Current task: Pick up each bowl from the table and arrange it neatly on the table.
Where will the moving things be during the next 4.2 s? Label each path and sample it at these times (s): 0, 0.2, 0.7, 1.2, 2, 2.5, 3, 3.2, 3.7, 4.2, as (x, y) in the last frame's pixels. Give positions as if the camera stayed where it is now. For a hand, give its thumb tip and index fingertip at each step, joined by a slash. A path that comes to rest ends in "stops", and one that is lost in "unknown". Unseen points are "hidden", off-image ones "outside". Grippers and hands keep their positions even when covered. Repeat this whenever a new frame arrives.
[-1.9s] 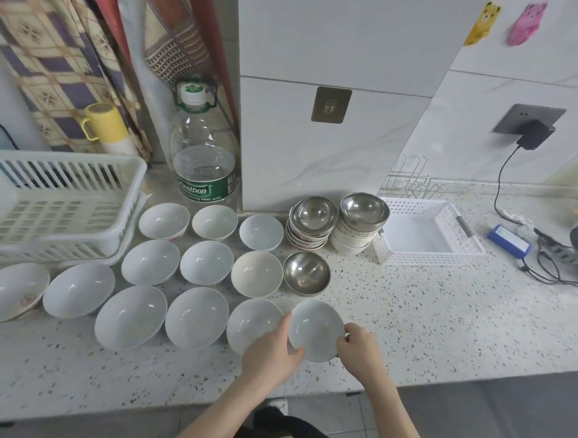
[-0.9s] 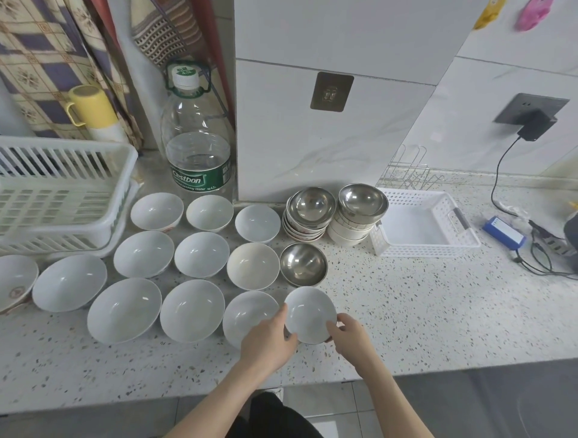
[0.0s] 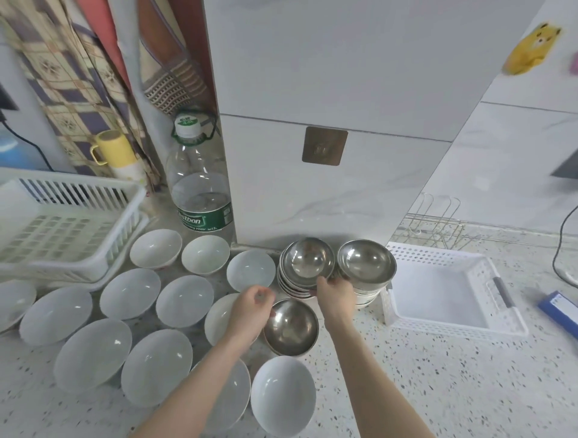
stainless steel bowl: (310, 259) (309, 260) (323, 310) (361, 340) (349, 334) stops
pale greenish-white ceramic bowl: hidden hidden (303, 264) (302, 266) (297, 260) (295, 307) (306, 409) (322, 412) (352, 405) (347, 402)
left hand: (270, 289)/(273, 292) (265, 291)/(271, 294) (280, 264)/(264, 263) (282, 271)/(285, 259) (275, 271)/(274, 254) (265, 325)/(271, 305) (269, 416)/(282, 392) (287, 416)/(300, 392) (339, 409)/(333, 375) (337, 426)/(332, 367)
right hand: (320, 281)/(313, 290) (323, 284)/(316, 293) (341, 338)/(333, 344) (376, 369)/(369, 376) (366, 363)/(357, 366) (368, 378)/(363, 377) (353, 436)/(347, 423) (356, 435)/(353, 420) (378, 433)/(376, 406) (375, 425)/(371, 397)

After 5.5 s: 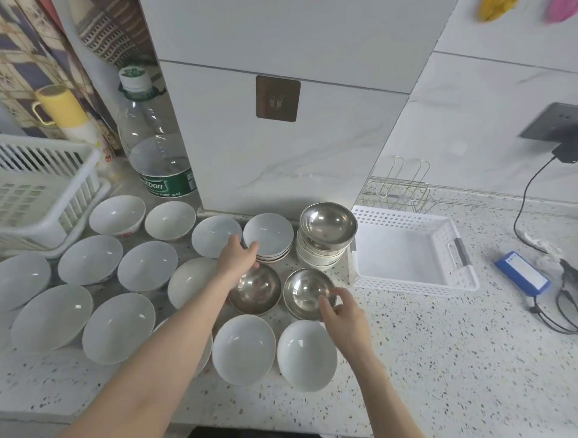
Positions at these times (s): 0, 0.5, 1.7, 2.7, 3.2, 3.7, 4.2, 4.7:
white bowl with red pattern outside: (268, 234) (267, 232) (192, 245) (243, 268) (289, 302) (303, 312) (359, 338) (371, 364)
small white ceramic bowl: hidden hidden (274, 239) (334, 297) (365, 310) (360, 304) stops
left hand: (255, 241)/(245, 238) (247, 242)/(252, 228) (173, 267)/(171, 244) (237, 300)/(234, 282) (282, 332)/(285, 315) (291, 346)/(287, 317) (333, 360)/(336, 323) (350, 375)/(346, 337)
right hand: (321, 296)/(325, 289) (308, 295)/(314, 287) (278, 257)/(283, 259) (352, 324)/(347, 303) (392, 333)/(384, 309) (385, 322)/(386, 304) (405, 327)/(392, 324) (397, 368)/(395, 353)

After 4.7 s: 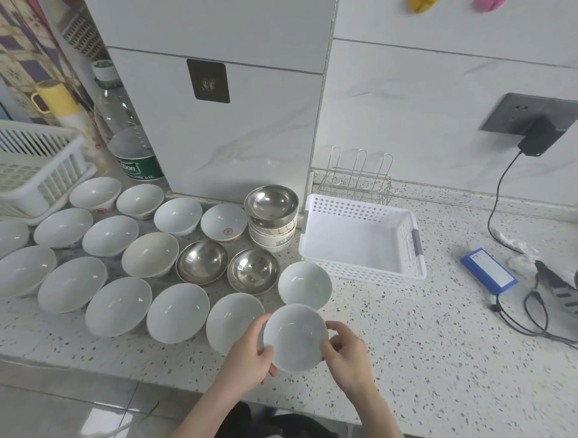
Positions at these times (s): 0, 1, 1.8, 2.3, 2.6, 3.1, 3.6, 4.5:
stainless steel bowl: (271, 204) (271, 204) (271, 204) (270, 204) (234, 189) (175, 205) (203, 231) (296, 280)
cream bowl: hidden hidden hidden hidden (273, 209) (272, 207) (312, 222) (366, 303)
left hand: (270, 344)/(274, 310) (271, 353)/(261, 309) (242, 228)/(240, 231) (253, 211)/(253, 205) (220, 206)/(229, 207) (168, 224)/(169, 228) (190, 250)/(198, 246) (285, 297)/(288, 296)
right hand: (322, 344)/(320, 328) (317, 350)/(315, 336) (313, 288)/(312, 284) (303, 266)/(312, 254) (288, 224)/(301, 226) (286, 219)/(291, 219) (321, 260)/(314, 256) (384, 324)/(384, 305)

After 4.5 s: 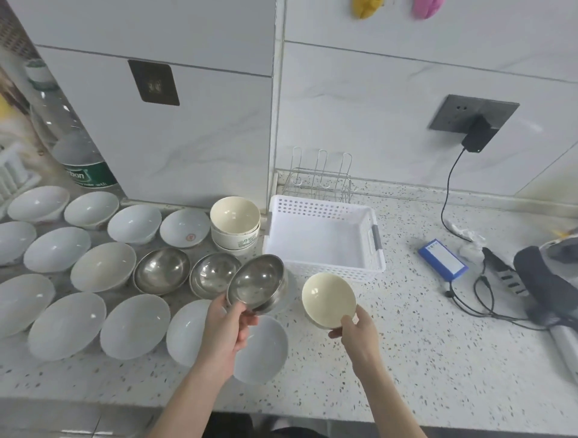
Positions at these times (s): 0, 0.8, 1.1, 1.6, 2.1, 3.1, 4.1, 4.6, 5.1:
stainless steel bowl: (256, 283) (293, 320) (323, 349) (322, 356) (321, 356) (321, 349) stops
cream bowl with striped outside: (235, 217) (235, 217) (235, 217) (235, 217) (235, 217) (236, 216) (225, 209) (179, 215) (226, 246)
off-white bowl: (236, 239) (236, 239) (236, 239) (236, 239) (236, 239) (236, 239) (236, 239) (235, 224) (326, 230)
left hand: (248, 301)/(250, 299) (276, 332)/(268, 308) (304, 357)/(299, 323) (306, 361)/(292, 320) (303, 346)/(293, 320) (218, 214)/(209, 216) (195, 212)/(206, 212) (155, 231)/(163, 229) (202, 269)/(210, 266)
right hand: (347, 319)/(347, 300) (352, 307)/(353, 307) (346, 343)/(340, 354) (344, 352)/(339, 359) (349, 338)/(351, 344) (258, 255)/(258, 256) (250, 239)/(244, 245) (247, 240)/(253, 226) (334, 262)/(334, 248)

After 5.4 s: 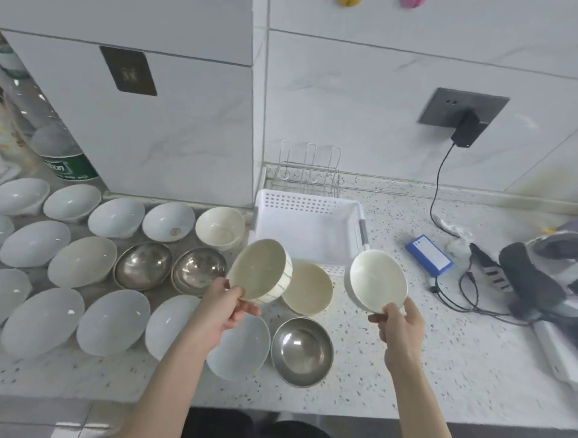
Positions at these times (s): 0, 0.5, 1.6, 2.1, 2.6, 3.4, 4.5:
cream bowl with striped outside: (260, 271) (293, 302) (363, 341) (375, 356) (370, 355) (363, 355) (364, 355)
off-white bowl: (377, 281) (363, 300) (360, 293) stops
left hand: (237, 295)/(242, 292) (267, 323)/(270, 317) (331, 343)/(334, 334) (353, 346)/(346, 346) (362, 367)/(349, 336) (328, 359)/(319, 362) (318, 344)/(313, 343)
right hand: (387, 311)/(386, 292) (381, 323)/(378, 301) (403, 328)/(385, 329) (396, 367)/(399, 376) (394, 365)/(393, 374) (387, 359)/(376, 352) (398, 332)/(396, 333)

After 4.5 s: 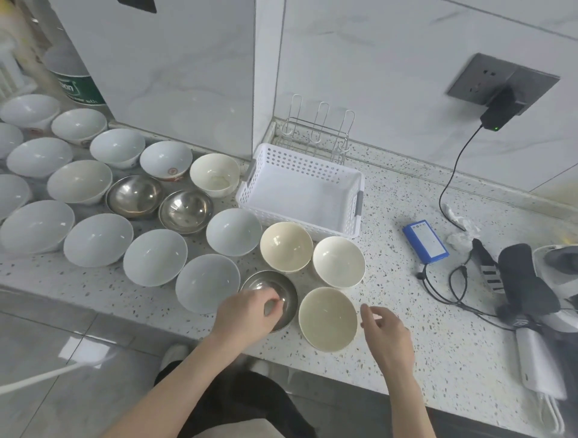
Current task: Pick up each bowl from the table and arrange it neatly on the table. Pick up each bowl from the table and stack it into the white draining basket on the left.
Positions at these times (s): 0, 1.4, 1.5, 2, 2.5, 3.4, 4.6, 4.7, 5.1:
left hand: (282, 298)/(279, 297) outside outside outside outside outside outside outside outside
right hand: (365, 304)/(366, 306) outside outside outside outside outside outside outside outside

